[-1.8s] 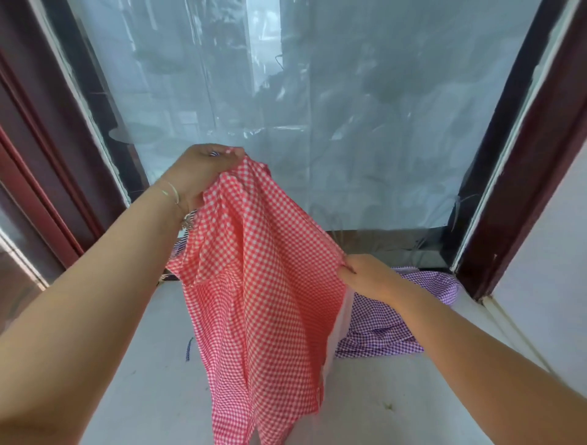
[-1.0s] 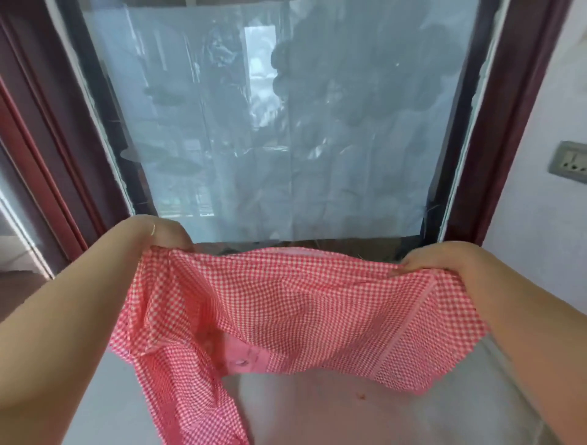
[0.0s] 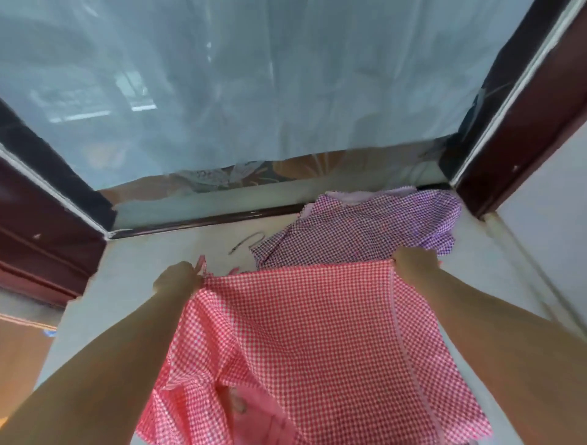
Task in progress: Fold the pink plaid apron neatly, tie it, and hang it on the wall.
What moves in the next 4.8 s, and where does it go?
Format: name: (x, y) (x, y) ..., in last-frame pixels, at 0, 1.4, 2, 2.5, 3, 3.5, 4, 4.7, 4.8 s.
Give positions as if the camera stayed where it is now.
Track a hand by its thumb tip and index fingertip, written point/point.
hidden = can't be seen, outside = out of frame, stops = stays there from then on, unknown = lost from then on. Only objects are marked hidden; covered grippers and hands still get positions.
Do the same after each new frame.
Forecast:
pink plaid apron: (312, 353) (326, 299) (324, 298) (328, 303) (336, 302) (327, 301) (285, 314) (262, 314) (264, 311)
left hand: (202, 278)/(192, 283) (358, 322)/(352, 291) (372, 324)/(361, 287) (375, 325)/(365, 288) (329, 329)/(322, 308) (225, 305)/(206, 296) (100, 304)/(110, 320) (157, 290)/(153, 274) (155, 296)/(162, 268)
right hand: (398, 259)/(400, 266) (409, 265)/(420, 247) (436, 316)/(437, 323) (465, 337)/(475, 344) (355, 324)/(342, 307) (284, 315)/(294, 288) (267, 320)/(290, 285) (242, 255)/(246, 241) (241, 256)/(245, 241)

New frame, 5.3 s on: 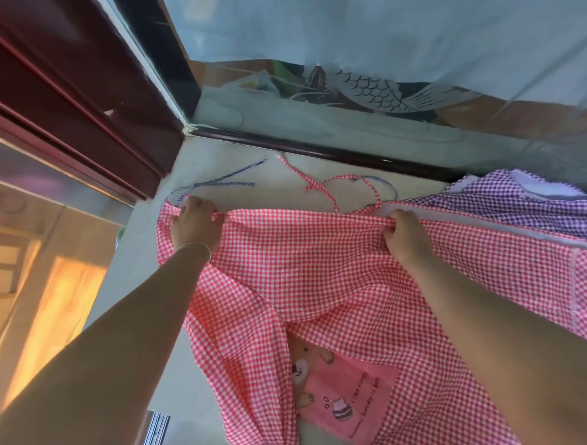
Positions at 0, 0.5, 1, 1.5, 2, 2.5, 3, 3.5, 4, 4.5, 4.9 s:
pink plaid apron: (371, 312) (375, 314) (378, 309) (370, 305) (367, 312) (368, 297) (381, 279) (375, 287) (386, 299) (394, 308) (390, 301)
left hand: (222, 213)/(213, 210) (264, 229)/(270, 202) (224, 190)/(220, 189) (239, 281)/(201, 275) (216, 314)/(203, 324) (238, 236)/(252, 234) (207, 243)/(185, 243) (174, 299)/(171, 300) (262, 228)/(274, 189) (320, 247)/(314, 210) (298, 280)/(333, 250)
right hand: (383, 223)/(387, 220) (356, 246)/(342, 233) (369, 219)/(366, 219) (356, 216)/(357, 203) (355, 219)/(357, 219) (338, 210)/(345, 189) (313, 250)/(303, 255) (291, 252)/(303, 259) (319, 330)/(318, 335) (436, 214)/(448, 203) (425, 264)/(424, 229)

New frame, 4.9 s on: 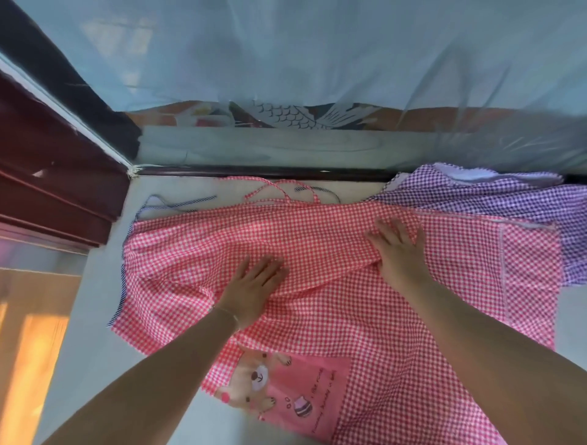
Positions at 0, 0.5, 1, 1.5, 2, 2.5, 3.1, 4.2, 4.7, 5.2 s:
pink plaid apron: (344, 303) (342, 305) (349, 310) (350, 320) (355, 341) (349, 342) (351, 330) (364, 317) (369, 319) (360, 324)
left hand: (258, 298)/(285, 264) (267, 296)/(279, 254) (313, 349)/(309, 337) (268, 403)/(283, 381) (299, 418)/(292, 408) (280, 283)/(277, 286) (304, 269)/(302, 267) (390, 314)/(373, 267) (392, 329)/(375, 267) (355, 295)/(355, 260)
right hand: (371, 262)/(365, 230) (379, 282)/(375, 246) (350, 345)/(352, 342) outside/(350, 402) (418, 444)/(409, 433) (418, 281)/(414, 278) (401, 269)/(404, 280) (527, 251)/(536, 238) (449, 306)/(467, 278) (371, 303)/(367, 283)

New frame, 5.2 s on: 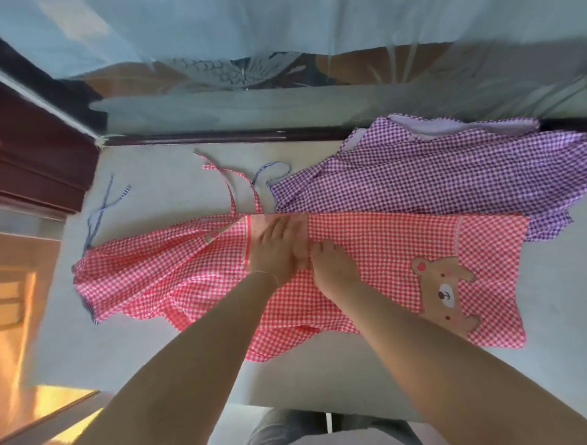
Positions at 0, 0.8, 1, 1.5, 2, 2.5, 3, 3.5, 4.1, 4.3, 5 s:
pink plaid apron: (303, 280) (267, 276) (261, 278) (259, 279) (264, 282) (263, 282) (269, 289) (273, 294) (260, 293) (258, 294) (268, 287)
left hand: (298, 253)/(300, 219) (91, 232)/(91, 233) (61, 243)/(32, 255) (70, 246)/(83, 235) (188, 295)/(196, 306) (160, 348)/(168, 355) (178, 358)/(167, 369) (185, 368)/(197, 367) (136, 320)/(146, 318) (91, 308)/(115, 313) (119, 340)/(131, 336)
right hand: (314, 259)/(313, 241) (270, 271)/(289, 228) (267, 271)/(288, 227) (268, 272)/(285, 231) (269, 272)/(289, 229) (266, 272)/(288, 229) (266, 268)/(288, 226) (204, 394)/(232, 362) (209, 385)/(200, 372) (216, 350)/(215, 350) (199, 346)/(223, 340)

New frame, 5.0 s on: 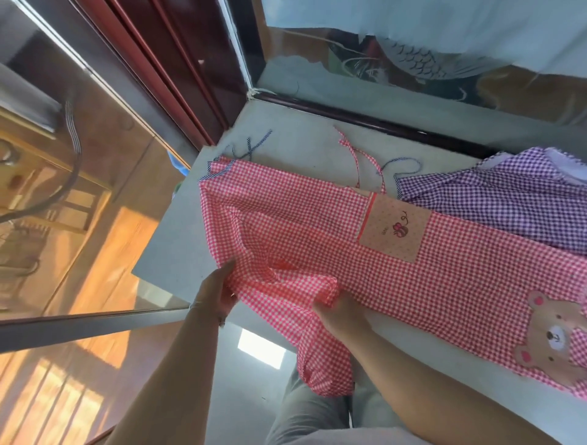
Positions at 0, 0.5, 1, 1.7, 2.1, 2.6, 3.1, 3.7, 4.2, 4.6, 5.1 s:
pink plaid apron: (385, 266) (385, 264) (393, 254) (399, 251) (399, 259) (396, 256) (387, 256) (395, 260) (400, 264) (407, 255) (402, 277)
left hand: (238, 263)/(239, 266) (277, 335)/(267, 324) (339, 193)/(355, 211) (325, 226)/(312, 202) (297, 201)/(282, 208) (293, 189)/(273, 200) (244, 196)/(237, 198) (362, 261)/(364, 247) (329, 304)/(350, 280) (330, 258)/(344, 244) (330, 265)/(333, 266)
right hand: (310, 295)/(321, 299) (321, 322)/(313, 324) (391, 265)/(386, 264) (435, 233)/(433, 227) (485, 255)/(473, 258) (378, 261)/(385, 245) (371, 269)/(386, 242) (412, 266)/(414, 255) (403, 335)/(412, 290) (450, 317)/(450, 299) (461, 328)/(455, 316)

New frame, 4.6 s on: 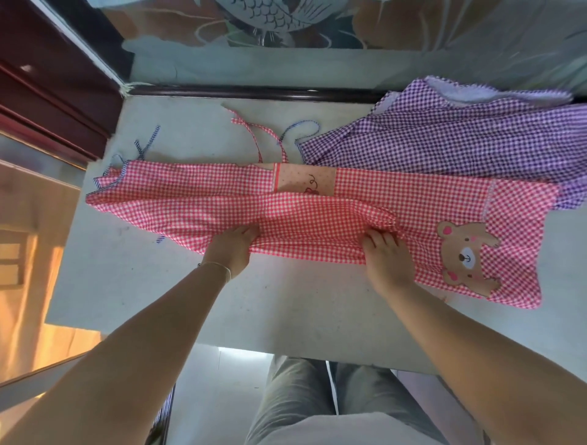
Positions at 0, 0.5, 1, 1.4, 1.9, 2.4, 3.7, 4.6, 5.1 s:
pink plaid apron: (321, 220) (319, 243) (316, 230) (319, 228) (314, 233) (335, 233) (342, 235) (415, 273) (403, 273)
left hand: (246, 245)/(259, 227) (246, 252)/(253, 251) (257, 197)/(249, 199) (303, 214)/(309, 197) (360, 238)/(343, 204) (363, 240)/(346, 205) (370, 243)/(349, 207) (378, 275)/(380, 252) (311, 259)/(298, 255)
right hand: (373, 268)/(370, 250) (380, 276)/(376, 266) (362, 223)/(367, 216) (359, 218)/(370, 215) (415, 233)/(416, 224) (446, 228)/(451, 209) (430, 243)/(441, 232) (397, 271)/(393, 256) (340, 276)/(376, 240)

